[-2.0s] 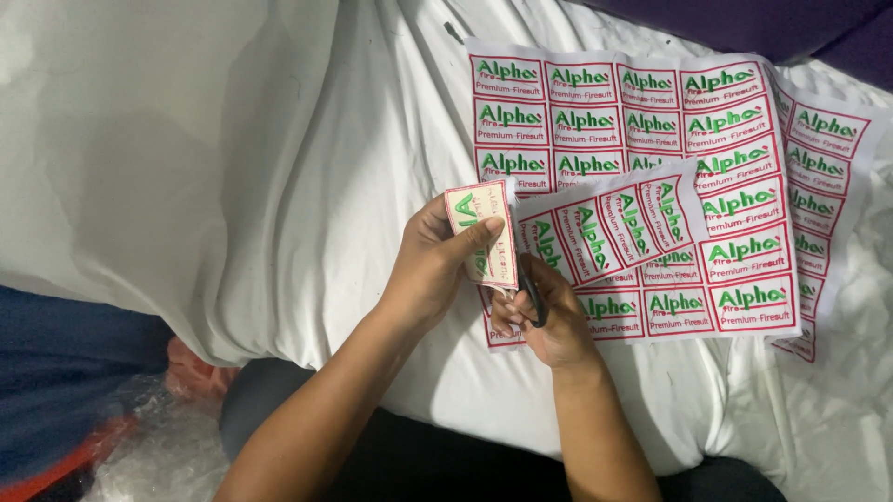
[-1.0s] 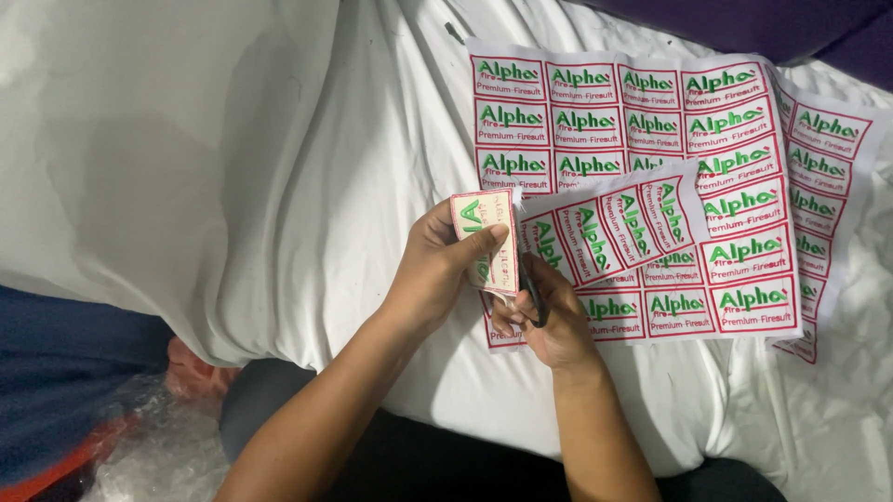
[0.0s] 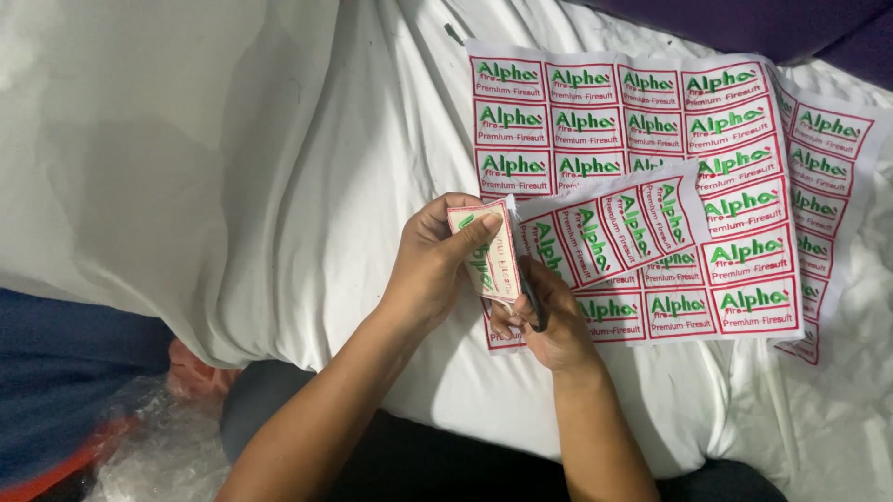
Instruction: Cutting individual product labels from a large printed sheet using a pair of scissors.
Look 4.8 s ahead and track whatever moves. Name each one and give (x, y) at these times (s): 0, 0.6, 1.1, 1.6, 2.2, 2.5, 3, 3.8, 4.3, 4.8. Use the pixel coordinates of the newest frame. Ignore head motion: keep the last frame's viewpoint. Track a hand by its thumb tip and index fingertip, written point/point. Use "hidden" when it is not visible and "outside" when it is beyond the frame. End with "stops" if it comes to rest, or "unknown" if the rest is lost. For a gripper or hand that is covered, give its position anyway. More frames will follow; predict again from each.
single red-bordered Alpha label: (487, 250) (488, 253) (489, 255) (491, 258) (494, 262) (495, 263) (487, 245) (494, 207) (514, 194) (476, 209)
black-handled scissors: (525, 278) (526, 278) (525, 278) (527, 278) (529, 277) (529, 277) (542, 261) (572, 240) (586, 221) (549, 219)
left hand: (504, 218)/(491, 212) (507, 222)/(497, 216) (508, 225)/(498, 219) (509, 228)/(499, 222) (512, 230)/(501, 224) (515, 232)/(504, 226) (507, 230)/(493, 217) (527, 255)/(522, 260) (484, 225)/(446, 158) (522, 236)/(515, 218)
right hand: (518, 295)/(508, 292) (518, 292)/(508, 293) (519, 293)/(506, 288) (521, 293)/(510, 286) (517, 290)/(500, 281) (522, 290)/(501, 281) (537, 279)/(528, 286) (538, 259)/(569, 263) (548, 240)/(583, 243) (522, 235)/(555, 244)

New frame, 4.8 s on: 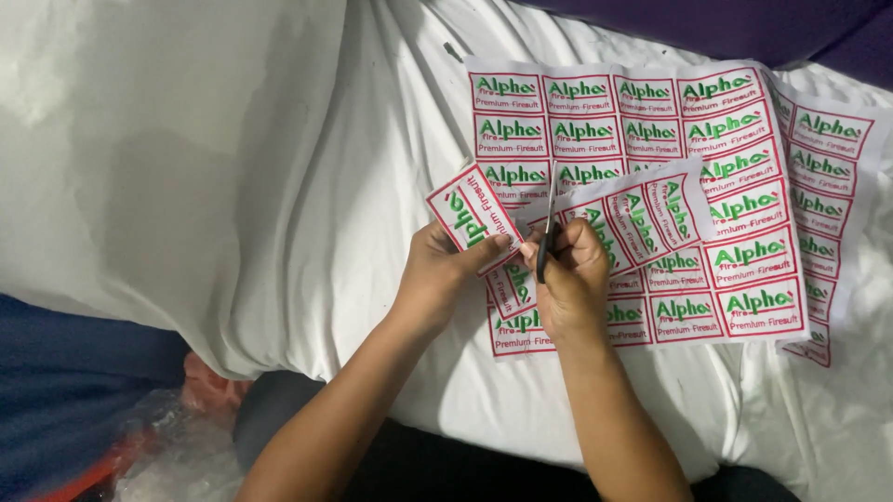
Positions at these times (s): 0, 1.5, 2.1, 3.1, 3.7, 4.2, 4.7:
single red-bordered Alpha label: (476, 219) (442, 213) (431, 195) (430, 194) stops
black-handled scissors: (548, 227) (528, 250) (510, 268) (500, 270) stops
left hand: (520, 243)/(513, 226) (481, 217)/(476, 207) (481, 223)/(475, 201) (476, 232)/(472, 204) (480, 218)/(473, 193) (479, 224)/(470, 197) (476, 225)/(470, 199)
right hand: (523, 243)/(555, 251) (525, 279)/(514, 274) (512, 300)/(504, 294) (500, 305)/(505, 299) (491, 309)/(502, 291) (489, 306)/(516, 299) (491, 305)/(516, 299)

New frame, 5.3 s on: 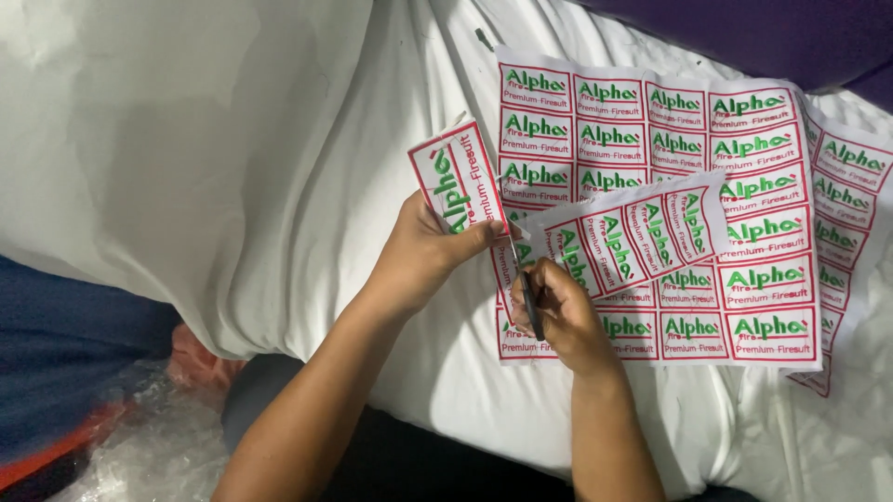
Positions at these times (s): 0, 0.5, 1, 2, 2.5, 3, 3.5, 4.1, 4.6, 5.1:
single red-bordered Alpha label: (459, 187) (460, 187) (465, 192) (463, 192) (467, 194) (496, 218) (530, 262) (536, 230) (559, 213) (523, 229)
black-handled scissors: (523, 276) (523, 275) (525, 277) (523, 276) (524, 273) (589, 243) (608, 231) (630, 231) (633, 232) (603, 238)
left hand: (513, 226)/(504, 200) (508, 228)/(503, 199) (512, 231)/(509, 204) (513, 235)/(512, 206) (513, 236)/(509, 207) (526, 241)/(527, 224) (536, 291)/(538, 285) (523, 236)/(542, 221) (490, 238)/(484, 167) (535, 233)/(526, 220)
right hand: (508, 311)/(527, 302) (514, 309)/(524, 302) (521, 314)/(522, 297) (517, 313)/(521, 300) (516, 305)/(523, 300) (564, 267)/(575, 264) (577, 245)/(610, 253) (597, 237)/(615, 243) (598, 236)/(617, 250) (570, 247)/(596, 255)

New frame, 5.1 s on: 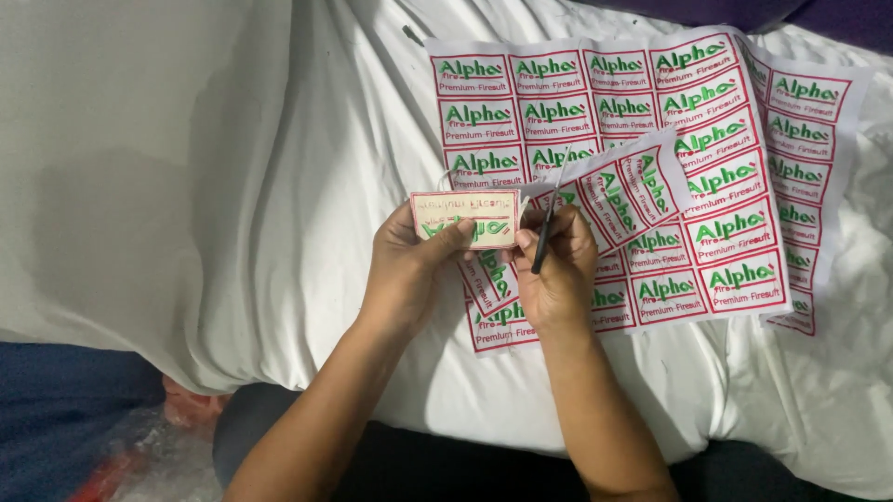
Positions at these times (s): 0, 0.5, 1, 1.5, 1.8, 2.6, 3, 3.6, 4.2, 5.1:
single red-bordered Alpha label: (466, 220) (472, 225) (477, 226) (477, 226) (462, 219) (478, 210) (479, 212) (476, 222) (463, 249) (416, 203)
black-handled scissors: (548, 216) (553, 213) (566, 213) (568, 214) (574, 212) (566, 212) (568, 211) (560, 219) (533, 225) (517, 233)
left hand: (476, 223)/(467, 212) (492, 227)/(475, 213) (491, 231)/(474, 215) (490, 229)/(473, 213) (472, 220)/(455, 207) (461, 219)/(457, 197) (472, 223)/(445, 183) (449, 226)/(467, 238) (485, 252)/(475, 223) (452, 204)/(450, 199)
right hand: (516, 231)/(545, 234) (524, 224)/(554, 238) (534, 220)/(560, 241) (540, 220)/(565, 238) (542, 218)/(561, 229) (537, 221)/(559, 231) (537, 223)/(562, 233) (533, 236)/(560, 238) (498, 244)/(537, 247) (507, 249)/(507, 255)

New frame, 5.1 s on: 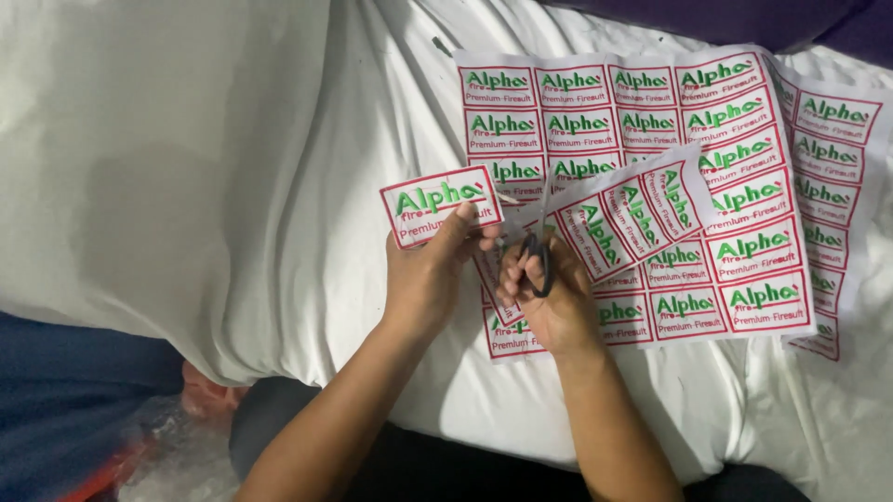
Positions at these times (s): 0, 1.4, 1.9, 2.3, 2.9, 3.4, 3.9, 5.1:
black-handled scissors: (539, 240) (500, 261) stops
left hand: (476, 208)/(474, 204) (458, 205)/(444, 189) (458, 203)/(446, 191) (466, 209)/(454, 196) (466, 208)/(452, 196) (465, 208)/(450, 196) (462, 208)/(449, 196) (472, 216)/(460, 208)
right hand: (528, 255)/(527, 261) (502, 288)/(502, 287) (502, 290)/(501, 292) (510, 288)/(505, 287) (508, 289)/(502, 288) (503, 286)/(496, 286) (503, 289)/(505, 291) (502, 282)/(496, 277)

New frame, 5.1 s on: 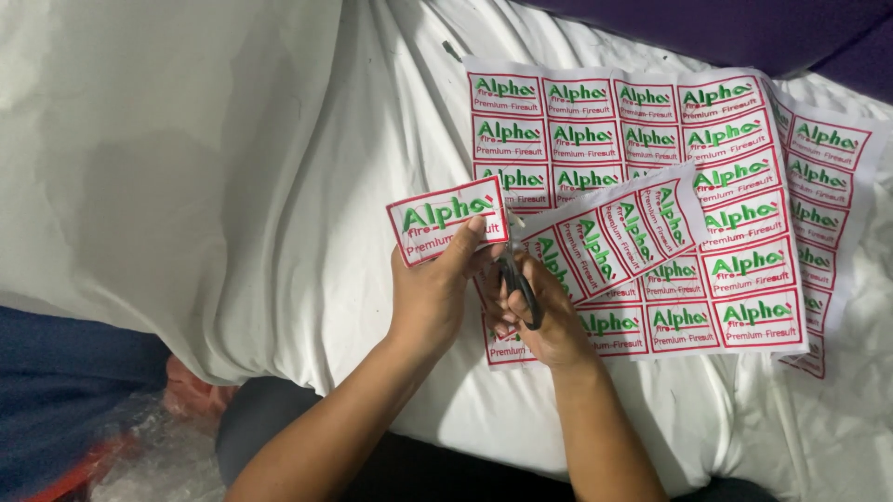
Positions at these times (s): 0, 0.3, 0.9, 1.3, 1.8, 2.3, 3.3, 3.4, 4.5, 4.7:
left hand: (482, 222)/(469, 214) (482, 225)/(471, 217) (483, 228)/(471, 223) (488, 223)/(472, 218) (487, 231)/(473, 225) (491, 232)/(476, 223) (493, 244)/(479, 231) (495, 243)/(481, 230) (500, 243)/(487, 231) (502, 243)/(488, 232)
right hand: (510, 290)/(502, 285) (509, 296)/(491, 264) (508, 295)/(490, 269) (507, 293)/(489, 265) (510, 289)/(492, 261) (507, 292)/(491, 266) (517, 287)/(494, 265) (518, 288)/(494, 265) (517, 287)/(499, 278) (515, 287)/(498, 278)

